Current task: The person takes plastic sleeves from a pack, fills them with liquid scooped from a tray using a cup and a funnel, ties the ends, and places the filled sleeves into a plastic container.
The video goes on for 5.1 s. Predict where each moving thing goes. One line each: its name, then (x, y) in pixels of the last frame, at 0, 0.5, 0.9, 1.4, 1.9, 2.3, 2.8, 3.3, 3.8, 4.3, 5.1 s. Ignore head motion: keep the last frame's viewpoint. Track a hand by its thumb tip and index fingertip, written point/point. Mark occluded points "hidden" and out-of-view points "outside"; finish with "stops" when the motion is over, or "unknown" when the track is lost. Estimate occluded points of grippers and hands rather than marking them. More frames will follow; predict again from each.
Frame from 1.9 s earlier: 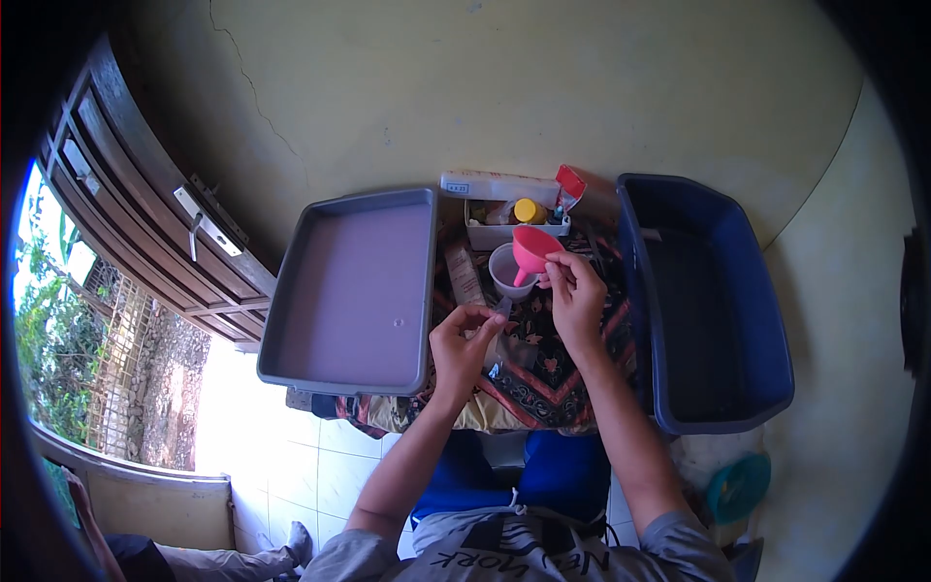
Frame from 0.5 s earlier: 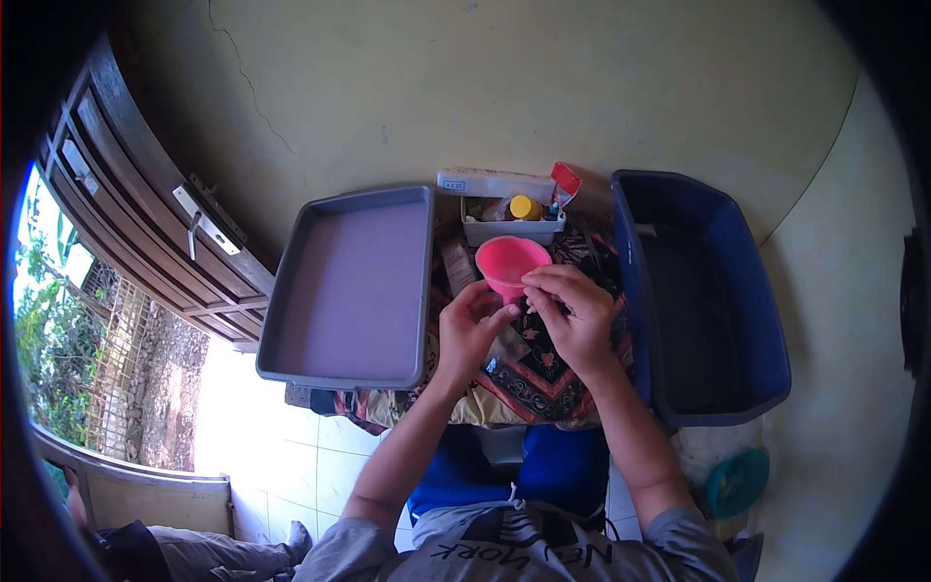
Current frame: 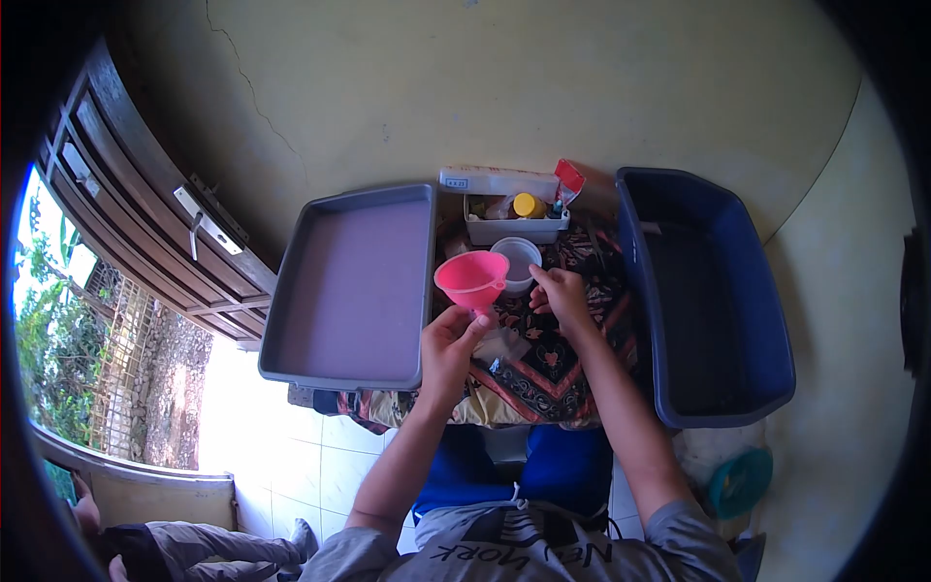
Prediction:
pink funnel: (473, 279) (464, 293) (455, 263) (519, 321) (531, 299) (533, 295) (531, 295) (529, 293) (527, 293) (526, 293) (478, 270)
translucent plastic cup: (516, 266) (524, 280) (548, 263) (560, 230) (545, 217) (543, 215) (540, 219) (544, 220) (539, 218) (537, 221) (546, 263)
clear plastic sleeve: (495, 343) (486, 349) (483, 343) (508, 389) (517, 374) (519, 372) (519, 363) (519, 365) (516, 365) (514, 365) (490, 346)
left hand: (486, 315)/(486, 307) (477, 331)/(478, 320) (472, 310)/(472, 295) (516, 366)/(514, 348) (529, 346)/(527, 329) (533, 341)/(528, 325) (530, 338)/(526, 324) (530, 337)/(525, 320) (529, 336)/(524, 320) (527, 335)/(522, 315) (493, 314)/(488, 298)
right hand: (533, 267)/(536, 286) (543, 283)/(537, 294) (572, 274)/(565, 290) (593, 240)/(587, 268) (587, 226)/(598, 267) (584, 226)/(597, 265) (582, 230)/(594, 267) (583, 230)/(595, 267) (579, 232)/(593, 268) (575, 234)/(588, 267) (564, 266)/(563, 286)

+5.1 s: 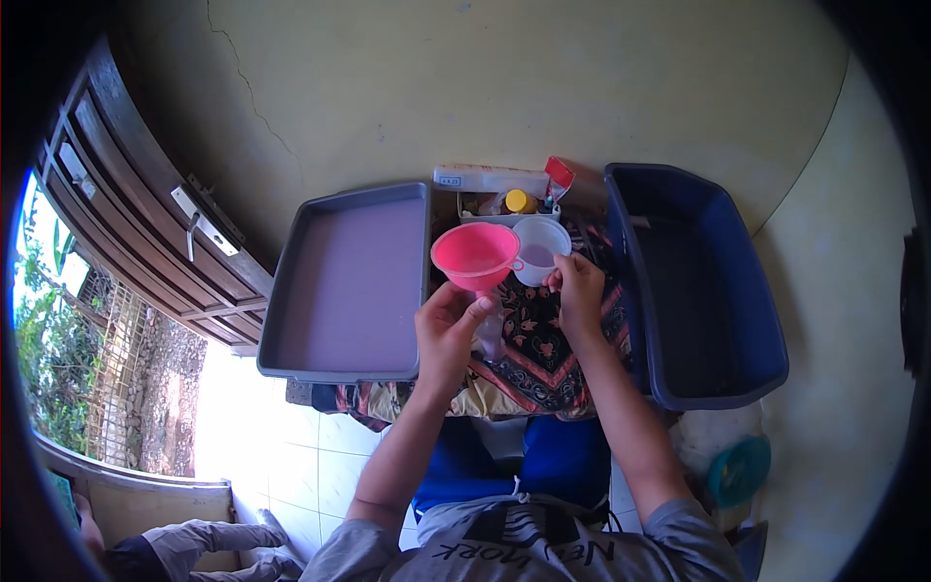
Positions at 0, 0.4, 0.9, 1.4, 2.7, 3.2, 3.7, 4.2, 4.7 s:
pink funnel: (476, 258) (465, 254) (510, 257) (540, 239) (521, 265) stops
translucent plastic cup: (540, 252) (520, 273) stops
clear plastic sleeve: (489, 330) (484, 322) (504, 326) (504, 328) (539, 325) (542, 333) (545, 333) (540, 323) (514, 304)
left hand: (491, 299)/(486, 284) (479, 291)/(477, 281) (511, 297)/(505, 281) (512, 295)/(509, 291) (525, 306)/(540, 308) (529, 317)/(540, 324) (532, 316)/(543, 322) (528, 311)/(535, 309) (517, 280)/(511, 265)
right hand: (557, 256)/(556, 275) (535, 275)/(536, 293) (533, 287)/(554, 235) (548, 256)/(554, 250) (544, 266)/(547, 265) (541, 280)/(544, 279) (541, 280)/(542, 278) (543, 282)/(543, 281) (536, 270)/(538, 259)

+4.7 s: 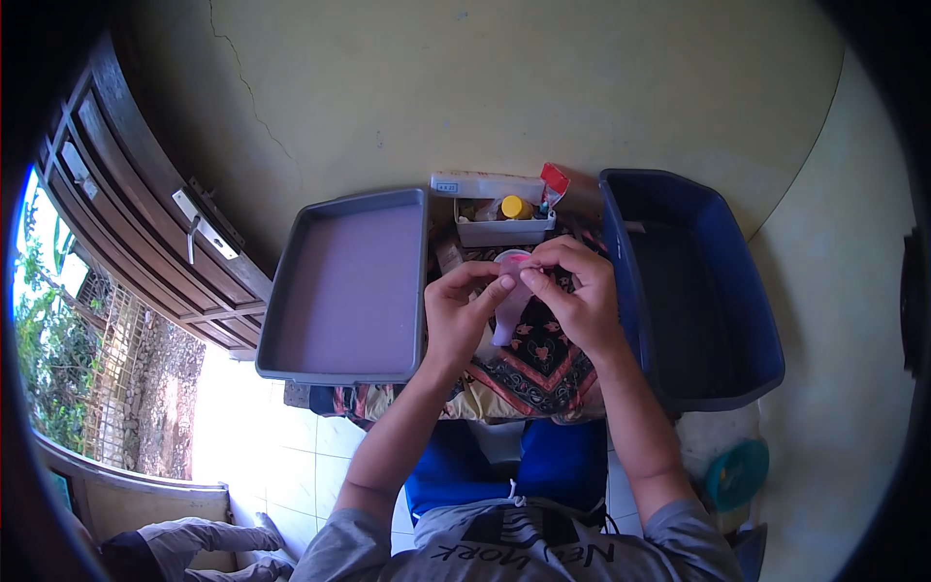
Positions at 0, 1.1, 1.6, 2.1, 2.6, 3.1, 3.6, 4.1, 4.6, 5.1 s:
clear plastic sleeve: (508, 306) (521, 335) (526, 315) (520, 310) (505, 338) (497, 352) (494, 370) (496, 355) (497, 360) (508, 357)
left hand: (511, 283)/(505, 268) (517, 341)/(534, 320) (534, 313)/(533, 305) (523, 309)/(527, 317) (514, 321)/(519, 329) (507, 339)/(510, 335) (513, 360)/(516, 356) (510, 361)/(513, 355) (516, 362)/(517, 354) (520, 355)/(521, 346)
right hand: (528, 272)/(530, 261) (516, 286)/(512, 286) (523, 262)/(521, 262) (550, 245)/(546, 243) (535, 307)/(510, 292) (520, 341)/(511, 319) (531, 352)/(531, 344) (537, 340)/(545, 359) (552, 329)/(547, 342) (524, 337)/(531, 343)

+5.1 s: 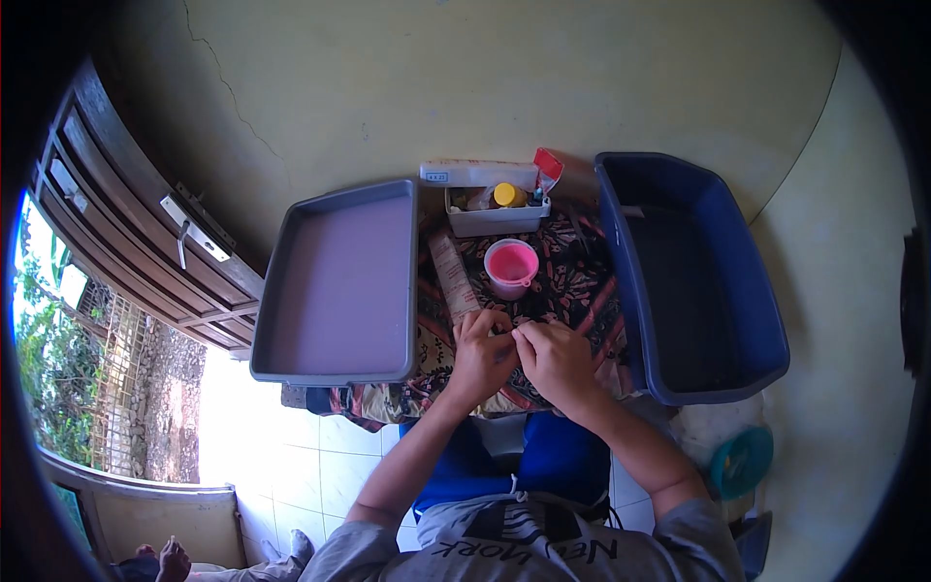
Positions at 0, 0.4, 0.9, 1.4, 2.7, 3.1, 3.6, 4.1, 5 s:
clear plastic sleeve: (503, 352) (502, 355) (495, 354) (492, 352) (486, 348) (487, 349) (482, 349) (487, 349) (490, 350)
left hand: (516, 349)/(517, 340) (515, 352)/(514, 340) (506, 354)/(506, 342) (505, 354)/(502, 339) (508, 346)/(500, 341) (509, 345)/(502, 339) (497, 342)/(487, 330) (491, 346)/(491, 343) (515, 354)/(503, 334)
right hand: (518, 332)/(527, 338) (519, 332)/(528, 337) (510, 335)/(516, 339) (512, 340)/(516, 345) (515, 347)/(514, 339) (516, 336)/(514, 323) (507, 343)/(503, 336) (502, 340)/(504, 352) (521, 338)/(527, 349)

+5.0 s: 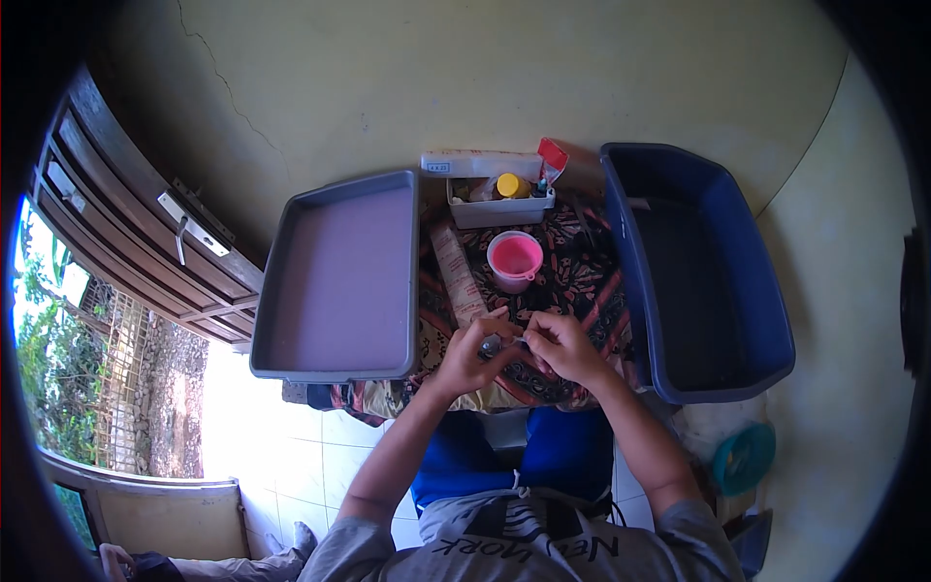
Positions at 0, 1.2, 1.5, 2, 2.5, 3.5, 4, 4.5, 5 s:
clear plastic sleeve: (493, 346) (526, 360) (507, 345) (487, 330) (492, 325) (495, 335) (505, 342) (516, 337) (502, 295)
left hand: (518, 350)/(506, 331) (529, 349)/(510, 320) (524, 342)/(506, 322) (513, 323)/(500, 314) (515, 319)/(509, 298) (518, 325)/(499, 305) (515, 334)/(501, 315) (517, 334)/(518, 320) (484, 292)/(485, 275)
right hand: (525, 335)/(531, 345) (530, 323)/(533, 357) (521, 326)/(519, 348) (516, 313)/(534, 339) (514, 308)/(528, 339) (514, 296)/(528, 334) (512, 305)/(522, 342) (528, 281)/(528, 299) (509, 325)/(510, 293)

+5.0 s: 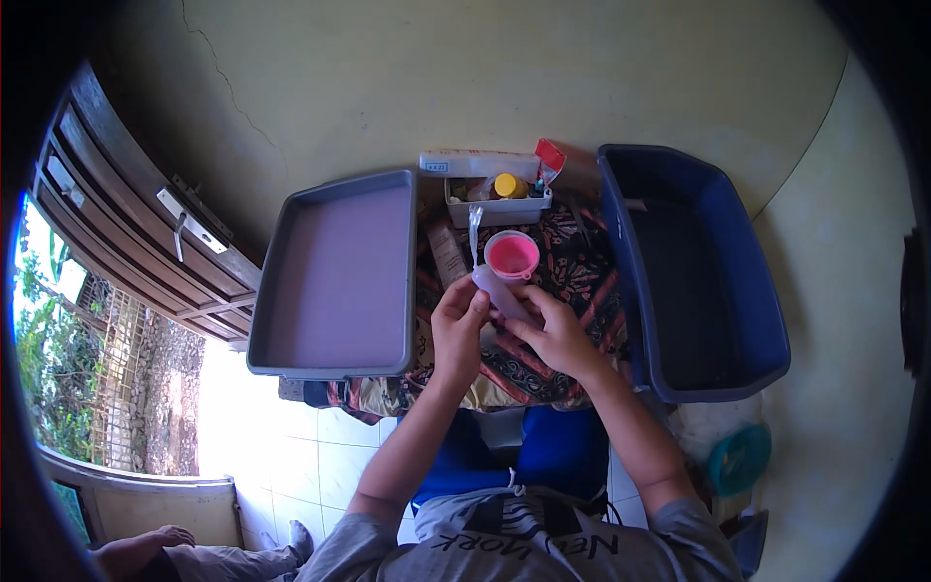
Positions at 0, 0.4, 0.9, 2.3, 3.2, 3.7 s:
clear plastic sleeve: (499, 294) (542, 292) (672, 255) (641, 215) stops
left hand: (481, 290)/(482, 274) (534, 302)/(531, 276) (630, 284)/(625, 255) (630, 234)/(623, 233) (629, 236)/(618, 220) (629, 234)/(615, 217)
right hand: (505, 323)/(507, 291) (539, 316)/(543, 294) (666, 273)/(668, 241) (647, 229)/(648, 215) (649, 217)/(651, 200) (648, 219)/(649, 206)

